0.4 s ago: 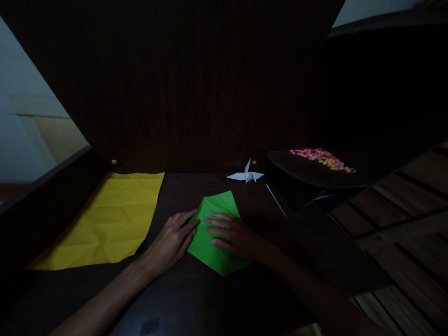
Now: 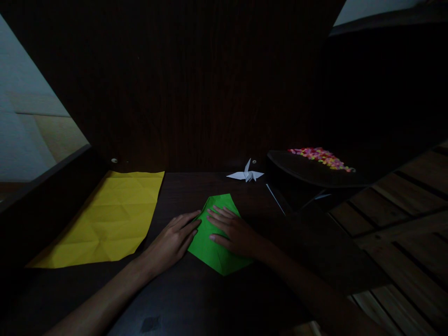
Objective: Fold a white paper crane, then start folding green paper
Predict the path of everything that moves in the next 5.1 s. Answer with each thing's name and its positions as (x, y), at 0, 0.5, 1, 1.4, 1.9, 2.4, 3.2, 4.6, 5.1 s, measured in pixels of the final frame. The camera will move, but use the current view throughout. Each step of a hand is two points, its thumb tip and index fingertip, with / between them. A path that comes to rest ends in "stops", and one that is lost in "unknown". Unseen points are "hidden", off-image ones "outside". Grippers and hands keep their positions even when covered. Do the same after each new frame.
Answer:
green origami paper: (219, 234) (221, 235) (221, 237) (220, 237) (220, 238) (220, 238) (217, 218) (217, 220) (212, 222)
left hand: (195, 233)/(204, 222) (195, 240)/(210, 227) (194, 241)/(214, 230) (188, 242)/(209, 220) (177, 239)/(202, 215) (182, 238)/(206, 222) (187, 246)/(203, 233) (196, 243)/(209, 228) (200, 247)/(206, 216)
right hand: (211, 240)/(204, 219) (213, 233)/(213, 201) (212, 235)/(205, 220) (206, 244)/(202, 216) (206, 240)/(204, 215) (208, 240)/(204, 217) (211, 227)/(205, 220) (214, 240)/(204, 221) (215, 234)/(205, 228)

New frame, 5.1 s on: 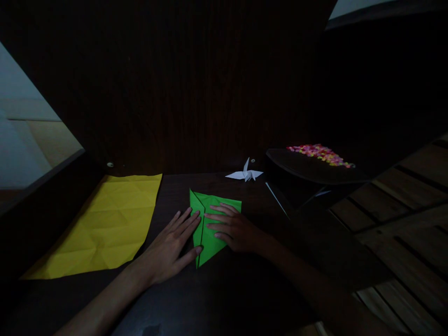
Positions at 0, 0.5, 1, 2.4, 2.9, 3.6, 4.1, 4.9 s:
left hand: (200, 250)/(205, 218) (202, 245)/(202, 220) (205, 247)/(203, 214) (207, 253)/(202, 211) (206, 246)/(197, 212) (204, 247)/(201, 212) (206, 246)/(198, 209) (206, 248)/(201, 213)
right hand: (215, 236)/(205, 230) (218, 227)/(207, 227) (212, 235)/(205, 228) (208, 244)/(200, 225) stops

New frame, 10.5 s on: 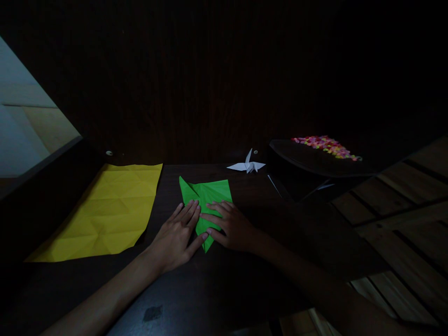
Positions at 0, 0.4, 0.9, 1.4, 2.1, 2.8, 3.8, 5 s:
left hand: (206, 237)/(204, 209) (206, 237)/(204, 209) (207, 239)/(205, 209) (209, 246)/(205, 209) (210, 247)/(206, 208) (203, 233)/(207, 209) stops

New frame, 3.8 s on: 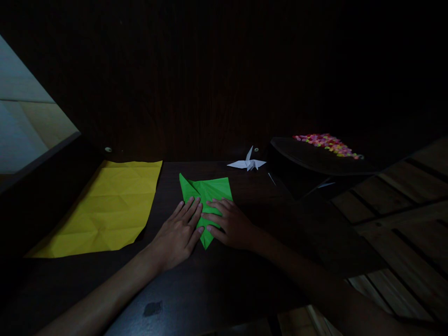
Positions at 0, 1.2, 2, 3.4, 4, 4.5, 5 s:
left hand: (204, 230)/(207, 207) (204, 231)/(206, 207) (205, 233)/(207, 207) (210, 247)/(206, 207) unknown

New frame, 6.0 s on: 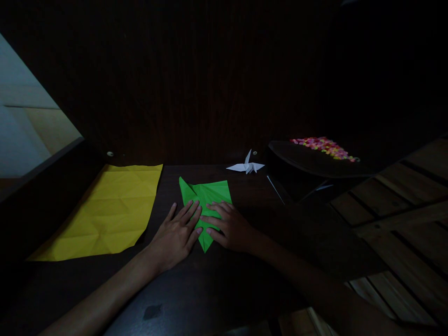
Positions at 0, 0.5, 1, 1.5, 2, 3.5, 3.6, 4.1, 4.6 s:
left hand: (202, 231)/(207, 210) (205, 240)/(206, 210) stops

